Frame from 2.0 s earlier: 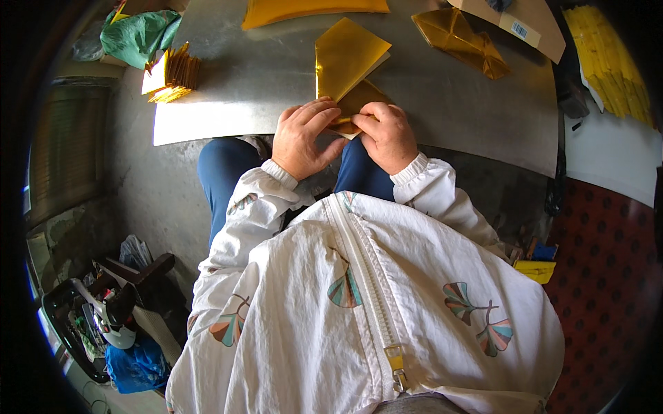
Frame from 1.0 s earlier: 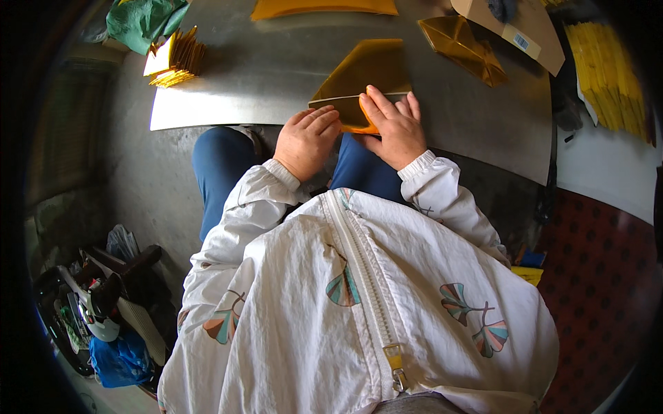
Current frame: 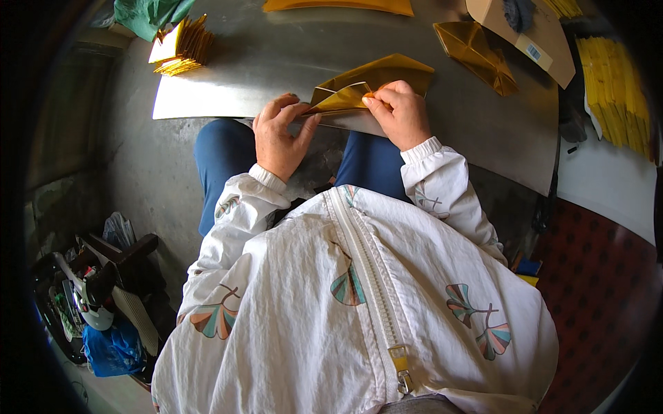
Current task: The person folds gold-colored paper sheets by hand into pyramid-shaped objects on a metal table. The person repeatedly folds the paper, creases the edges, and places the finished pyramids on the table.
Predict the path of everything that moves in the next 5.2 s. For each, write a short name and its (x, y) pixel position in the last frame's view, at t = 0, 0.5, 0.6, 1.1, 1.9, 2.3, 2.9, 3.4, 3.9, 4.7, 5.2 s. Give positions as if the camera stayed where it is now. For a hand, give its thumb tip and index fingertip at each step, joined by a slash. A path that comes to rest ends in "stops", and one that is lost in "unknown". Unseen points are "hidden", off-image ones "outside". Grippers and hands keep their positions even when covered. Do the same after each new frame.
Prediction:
partly folded gold paper sheet: (370, 85) (369, 84) (370, 88) (356, 81) (354, 84) (349, 87) (347, 96) (343, 92) (349, 94) (350, 98) (344, 100)
left hand: (314, 116)/(307, 108) (313, 122)/(309, 116) (315, 125)/(315, 118) (368, 142)/(369, 122) (352, 100)/(356, 73) (351, 131)/(355, 91) (348, 128)/(347, 114) (317, 99)/(302, 76) (311, 90)/(304, 67) (327, 128)/(340, 114) (287, 122)/(304, 104)
right hand: (365, 100)/(373, 100) (365, 104)/(373, 98) (371, 114)/(370, 96) (371, 138)/(361, 125) (374, 142)/(370, 124) (378, 139)/(378, 118) (375, 127)/(374, 112) (396, 121)/(383, 109) (403, 126)/(392, 99) (365, 133)/(363, 112) (367, 131)/(363, 113)

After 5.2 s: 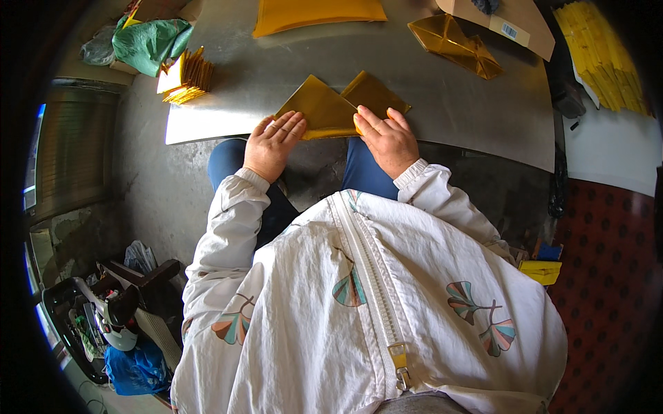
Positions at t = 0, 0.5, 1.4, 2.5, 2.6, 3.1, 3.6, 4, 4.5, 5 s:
partly folded gold paper sheet: (338, 109) (363, 71) (353, 85) (355, 101) (355, 100) (359, 99) (360, 95) (362, 93) stops
left hand: (289, 136)/(302, 118) (272, 112)/(276, 86) (357, 139)/(364, 119) (356, 128)/(362, 113) (361, 120)/(361, 109) (366, 96)/(359, 94) (367, 91)/(357, 91) (371, 87)/(360, 88) (364, 94)/(355, 88) (356, 91)/(351, 89)
right hand: (364, 135)/(357, 118) (389, 77)/(385, 82) (372, 141)/(370, 104) (380, 138)/(389, 113) (382, 133)/(390, 116) (404, 116)/(411, 117) (407, 114)/(415, 116) (408, 112)/(416, 115) stops

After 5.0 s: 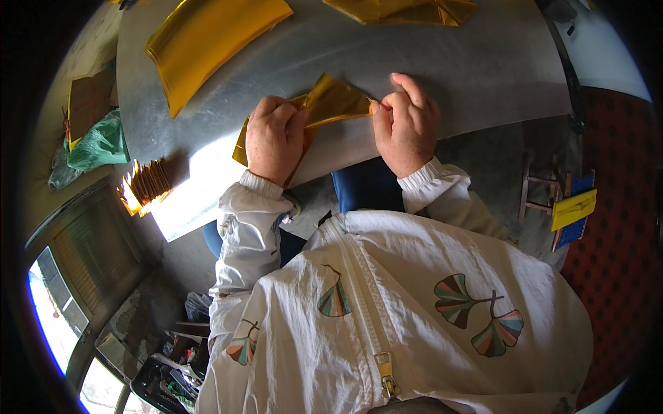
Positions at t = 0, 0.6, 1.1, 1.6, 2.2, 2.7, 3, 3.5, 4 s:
partly folded gold paper sheet: (311, 109) (312, 109) (310, 110) (305, 108) (294, 113) (297, 115) (294, 129) (293, 152) (254, 110)
left hand: (304, 114)/(297, 114) (306, 110)/(297, 112) (305, 107)/(294, 107) (308, 101)/(301, 90) (336, 150)/(295, 114) (334, 153)/(292, 113) (310, 174)/(294, 141) (284, 185)/(282, 169) (215, 201)/(190, 194)
right hand: (375, 106)/(384, 108) (375, 106)/(383, 109) (380, 100)/(383, 95) (368, 103)/(337, 95) (375, 95)/(340, 86) (318, 136)/(304, 103) (324, 156)/(302, 118) (310, 157)/(291, 143) (281, 121)/(297, 121)

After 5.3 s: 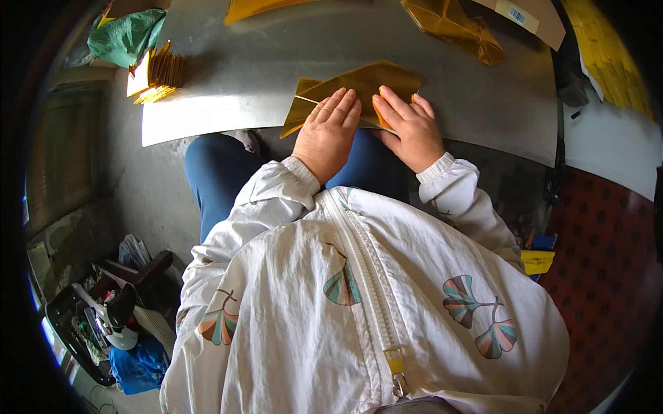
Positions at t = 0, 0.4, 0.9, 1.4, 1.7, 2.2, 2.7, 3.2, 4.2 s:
left hand: (348, 128)/(356, 100) (352, 128)/(349, 104) (360, 112)/(354, 105) (355, 103)/(350, 101) (353, 101)/(347, 100) (351, 99)/(344, 98) (352, 97)/(344, 97) stops
right hand: (380, 132)/(375, 98) (392, 108)/(390, 98) (399, 96)/(409, 93) (413, 90)/(418, 89) (413, 94)/(417, 91) (412, 88)/(418, 88) (413, 87)/(420, 88) stops

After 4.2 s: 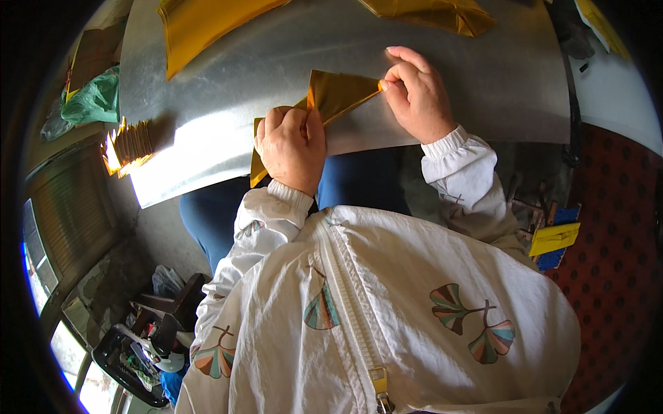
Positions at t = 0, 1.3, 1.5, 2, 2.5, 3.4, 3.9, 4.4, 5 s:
partly folded gold paper sheet: (316, 110) (311, 112) (311, 113) (317, 108) (317, 95) (312, 101) (304, 109) (297, 104) (294, 108)
left hand: (313, 113)/(305, 116) (308, 122)/(296, 118) (303, 123)/(294, 118) (313, 126)/(325, 111) (313, 125)/(353, 101) (304, 151)/(325, 113) (309, 177)/(297, 133) (365, 167)/(338, 108) (329, 155)/(304, 111)
right hand: (387, 80)/(393, 79) (384, 80)/(374, 70) (383, 82)/(376, 75) (381, 82)/(372, 65) (381, 82)/(372, 61) (356, 124)/(355, 77) (342, 139)/(354, 87) (337, 146)/(334, 88) (364, 153)/(379, 96)

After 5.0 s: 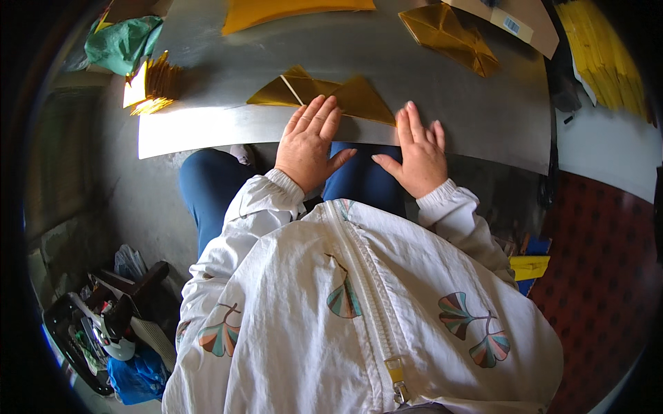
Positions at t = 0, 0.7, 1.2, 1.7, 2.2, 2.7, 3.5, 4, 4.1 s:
partly folded gold paper sheet: (329, 99) (332, 101) (336, 108) (337, 103) (337, 95) (338, 96) (336, 96) (337, 112) (340, 113)
left hand: (349, 149)/(339, 104) (304, 158)/(317, 118) (318, 145)/(324, 127) (314, 137)/(321, 124) (311, 134)/(312, 117) (310, 133)/(305, 122) (324, 136)/(323, 121) (310, 152)/(320, 126) (314, 149)/(325, 125)
right hand: (378, 155)/(403, 109) (348, 132)/(356, 83) (347, 141)/(339, 116) (343, 136)/(340, 116) (340, 131)/(342, 123) (341, 129)/(347, 127) (342, 133)/(345, 124) (349, 145)/(345, 125) (348, 145)/(345, 123)

